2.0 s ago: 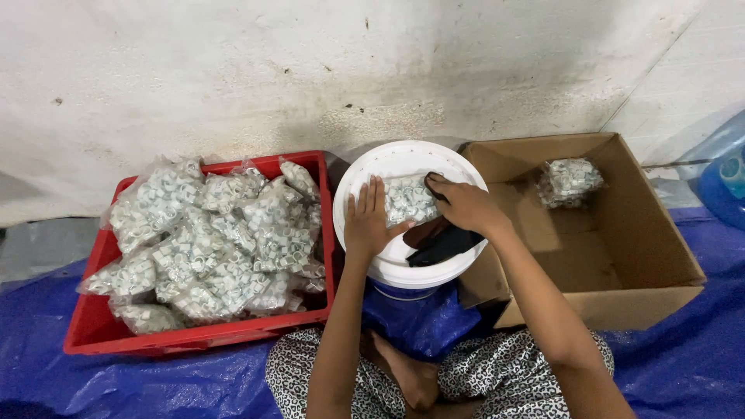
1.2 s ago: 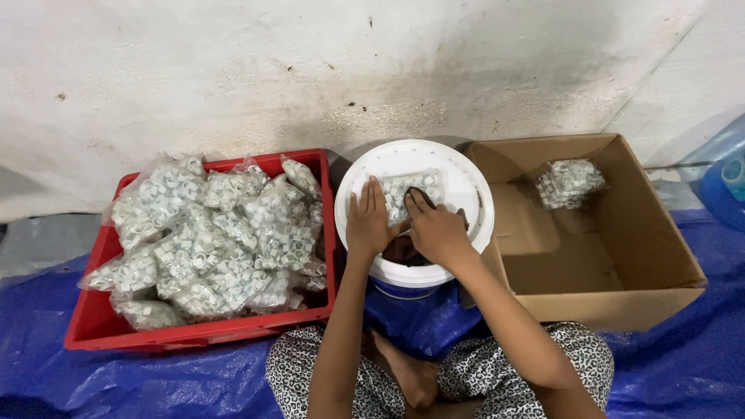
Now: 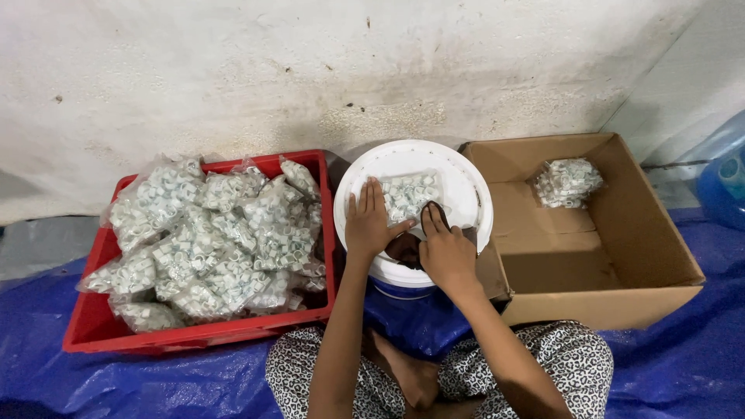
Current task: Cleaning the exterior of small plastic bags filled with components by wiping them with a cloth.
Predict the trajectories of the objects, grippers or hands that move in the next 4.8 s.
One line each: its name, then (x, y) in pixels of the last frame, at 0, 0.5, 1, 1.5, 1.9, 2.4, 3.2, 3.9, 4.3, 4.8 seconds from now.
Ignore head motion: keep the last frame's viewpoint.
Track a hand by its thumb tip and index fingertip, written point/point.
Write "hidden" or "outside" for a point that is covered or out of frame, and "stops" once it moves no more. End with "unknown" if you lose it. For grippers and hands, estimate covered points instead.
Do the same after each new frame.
dark brown and black cloth: (416, 242) (409, 240) (401, 239) (400, 237) (421, 240) (403, 234) (401, 234) (403, 236) (423, 235) (421, 248)
left hand: (416, 224)/(375, 181) (405, 225)/(375, 182) (387, 223)/(374, 182) (381, 223)/(375, 181) (416, 223)/(375, 179) (385, 216)/(376, 179) (377, 229)/(376, 179) (379, 233)/(373, 180) (389, 233)/(372, 181) (390, 207)/(381, 188)
right hand: (429, 242)/(426, 210) (419, 244)/(414, 212) (407, 245)/(395, 216) (410, 242)/(396, 211) (439, 230)/(434, 197) (410, 231)/(397, 200) (407, 214)/(395, 190) (409, 210)/(399, 186) (437, 212)/(440, 187) (436, 244)/(429, 222)

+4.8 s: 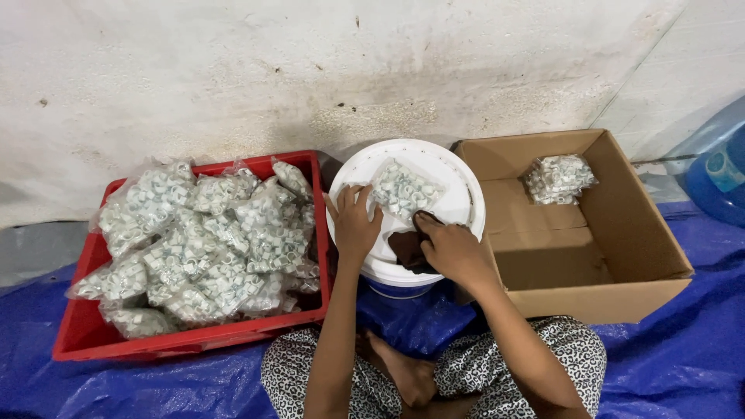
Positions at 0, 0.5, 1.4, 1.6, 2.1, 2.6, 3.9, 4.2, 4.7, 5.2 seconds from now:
dark brown and black cloth: (413, 247) (391, 253) (403, 262) (413, 259) (392, 259) (405, 255) (409, 250) (392, 250) (404, 250) (402, 248)
left hand: (381, 207)/(372, 188) (395, 201)/(382, 181) (394, 202)/(380, 186) (405, 230)/(382, 186) (391, 248)/(380, 188) (401, 245)/(380, 186) (405, 229)/(376, 183) (393, 231)/(375, 184) (402, 228)/(375, 184) (400, 227)/(375, 183)
right hand: (428, 243)/(420, 221) (403, 256)/(390, 238) (417, 259)/(404, 239) (433, 248)/(421, 224) (400, 256)/(382, 233) (421, 245)/(411, 214) (425, 234)/(412, 201) (402, 240)/(385, 217) (420, 232)/(410, 202) (418, 225)/(411, 193)

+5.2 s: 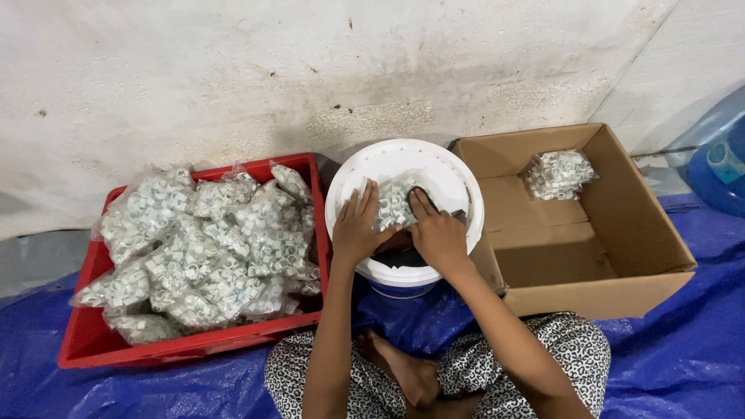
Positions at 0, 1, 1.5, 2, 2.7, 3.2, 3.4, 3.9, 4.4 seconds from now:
dark brown and black cloth: (404, 248) (401, 255) (406, 254) (403, 256) (413, 249) (404, 250) (410, 247) (410, 248) (423, 232)
right hand: (420, 225)/(412, 193) (418, 246)/(403, 220) (425, 242)/(424, 212) (418, 248)/(400, 227) (431, 226)/(433, 196) (421, 232)/(415, 201) (428, 222)/(426, 193) (428, 233)/(417, 209) (432, 199)/(425, 181)

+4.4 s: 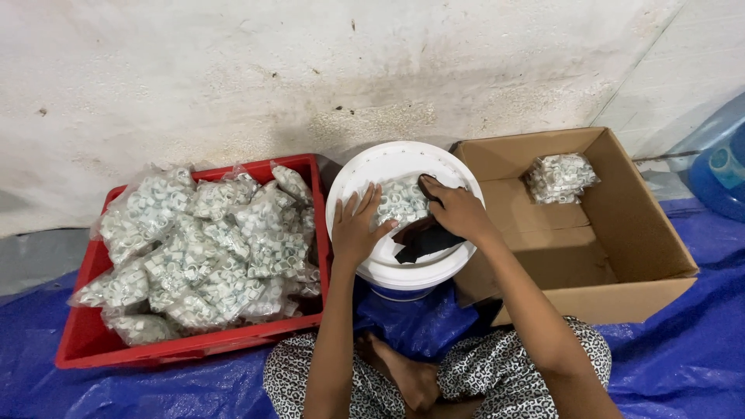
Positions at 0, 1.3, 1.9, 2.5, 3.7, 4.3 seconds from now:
dark brown and black cloth: (425, 236) (418, 249) (410, 249) (409, 250) (391, 258) (395, 255)
left hand: (401, 221)/(380, 186) (400, 223)/(381, 188) (399, 224)/(381, 189) (404, 230)/(382, 189) (392, 239)/(382, 188) (399, 235)/(382, 188)
right hand: (434, 204)/(428, 186) (432, 223)/(419, 201) (430, 228)/(429, 196) (432, 235)/(428, 202) (404, 249)/(385, 223) (412, 247)/(397, 217)

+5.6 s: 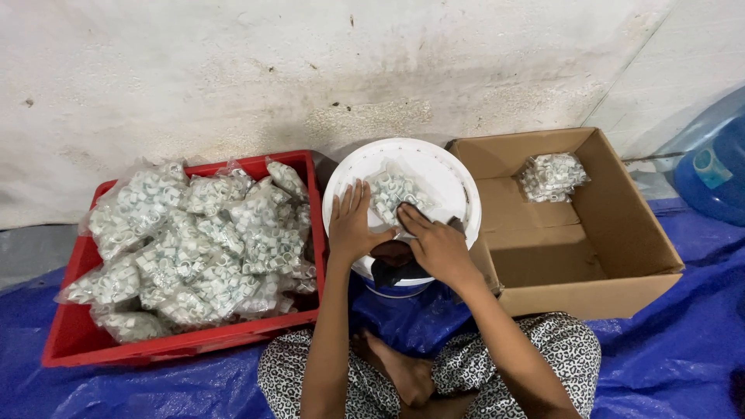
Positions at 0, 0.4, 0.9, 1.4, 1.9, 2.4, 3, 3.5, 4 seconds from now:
dark brown and black cloth: (399, 256) (391, 257) (396, 256) (401, 256) (401, 260) (403, 258) (410, 250) (411, 255) (417, 256)
right hand: (418, 241)/(398, 214) (407, 246)/(391, 220) (417, 240)/(405, 207) (424, 237)/(415, 206) (422, 242)/(407, 214) (425, 240)/(416, 214) (426, 225)/(410, 199) (428, 231)/(408, 205) (433, 230)/(414, 213)

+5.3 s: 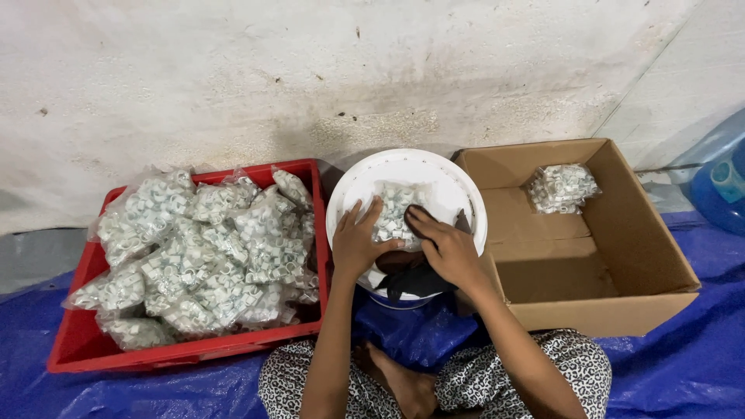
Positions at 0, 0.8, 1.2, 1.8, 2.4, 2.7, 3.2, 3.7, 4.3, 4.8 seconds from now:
small clear bag of white components: (398, 212) (397, 214) (396, 214) (396, 214) (399, 212) (403, 211) (404, 213) (417, 211) stops
right hand: (426, 240)/(408, 218) (425, 243)/(405, 224) (429, 231)/(415, 211) (433, 229)/(416, 213) (436, 242)/(416, 233) (428, 250)/(404, 224) (427, 244)/(419, 211) (413, 249)/(398, 225) (411, 251)/(394, 230) (414, 254)/(391, 233)

